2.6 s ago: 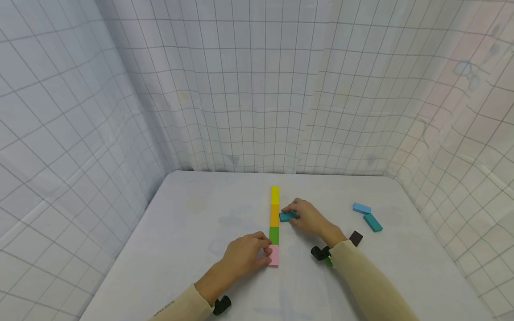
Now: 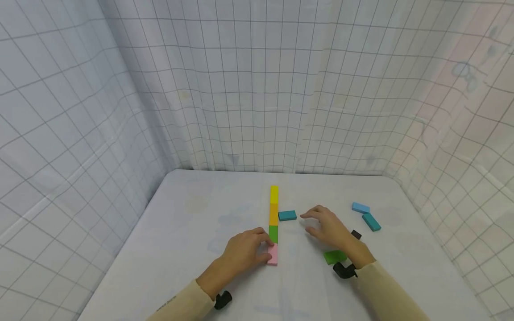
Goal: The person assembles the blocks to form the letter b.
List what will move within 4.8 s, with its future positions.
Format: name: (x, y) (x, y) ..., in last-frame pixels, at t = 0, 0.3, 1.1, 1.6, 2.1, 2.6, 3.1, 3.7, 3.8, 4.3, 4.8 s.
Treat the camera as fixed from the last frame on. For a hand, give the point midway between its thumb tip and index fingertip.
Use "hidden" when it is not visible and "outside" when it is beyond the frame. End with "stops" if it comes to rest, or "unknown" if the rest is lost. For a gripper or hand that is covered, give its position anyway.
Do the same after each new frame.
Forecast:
green block: (335, 257) (335, 257) (335, 257) (335, 257) (335, 257) (337, 256) (337, 255) (335, 254) (334, 253) (327, 245) (323, 239)
right hand: (295, 223) (300, 224) (309, 230) (317, 240) (323, 251) (324, 256) (324, 257) (323, 256) (322, 255) (315, 247) (310, 241)

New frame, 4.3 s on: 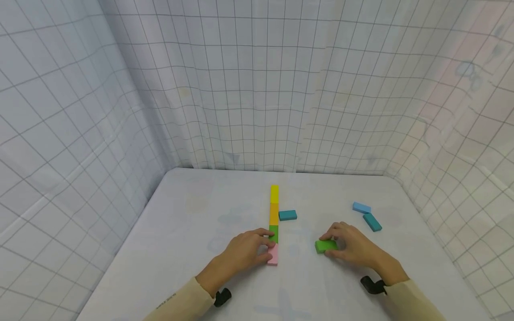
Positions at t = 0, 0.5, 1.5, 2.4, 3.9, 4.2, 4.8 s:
green block: (326, 246) (322, 240) (318, 231) (315, 224) (309, 219) stops
right hand: (314, 247) (310, 241) (305, 233) (303, 225) (298, 219) stops

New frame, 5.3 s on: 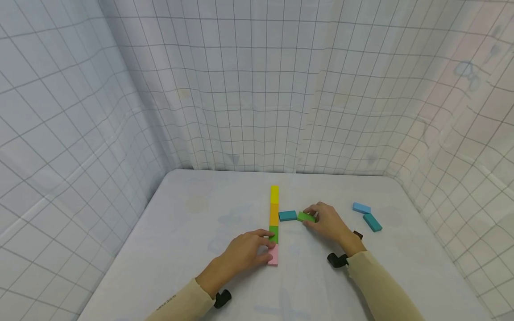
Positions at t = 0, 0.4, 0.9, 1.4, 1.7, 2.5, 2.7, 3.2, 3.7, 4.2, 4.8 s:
right hand: (296, 218) (295, 218) (296, 218) (300, 220) (303, 221) (320, 226) (328, 228) (340, 234) (340, 238) stops

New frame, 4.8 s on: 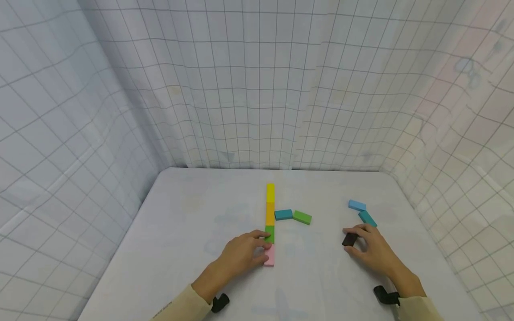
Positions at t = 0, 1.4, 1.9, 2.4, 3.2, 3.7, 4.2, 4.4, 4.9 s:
dark brown block: (349, 239) (344, 237) (339, 236) (333, 235) (322, 234) (317, 234) stops
right hand: (335, 240) (330, 237) (326, 235) (320, 235) (309, 234) (306, 236) stops

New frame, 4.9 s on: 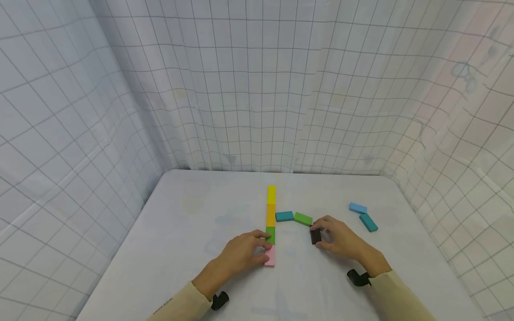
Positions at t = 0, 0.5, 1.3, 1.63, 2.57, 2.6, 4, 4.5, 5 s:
light blue block: (358, 208) (358, 208) (358, 208) (358, 208) (358, 208) (358, 208) (350, 210) (348, 210) (345, 210)
right hand: (305, 238) (305, 238) (314, 227) (321, 221) (340, 207) (340, 207) (338, 209) (336, 208) (333, 209)

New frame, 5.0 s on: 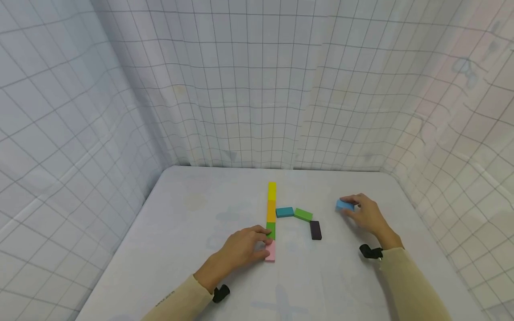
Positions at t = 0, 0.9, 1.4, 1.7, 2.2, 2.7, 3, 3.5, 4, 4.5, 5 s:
light blue block: (345, 206) (338, 209) (334, 211) (329, 215) (322, 219) (317, 225) (313, 228) (308, 235) (300, 244) (292, 251) (287, 254)
right hand: (333, 205) (327, 209) (322, 211) (316, 215) (310, 220) (305, 225) (301, 230) (295, 237) (287, 247) (279, 253) (273, 256)

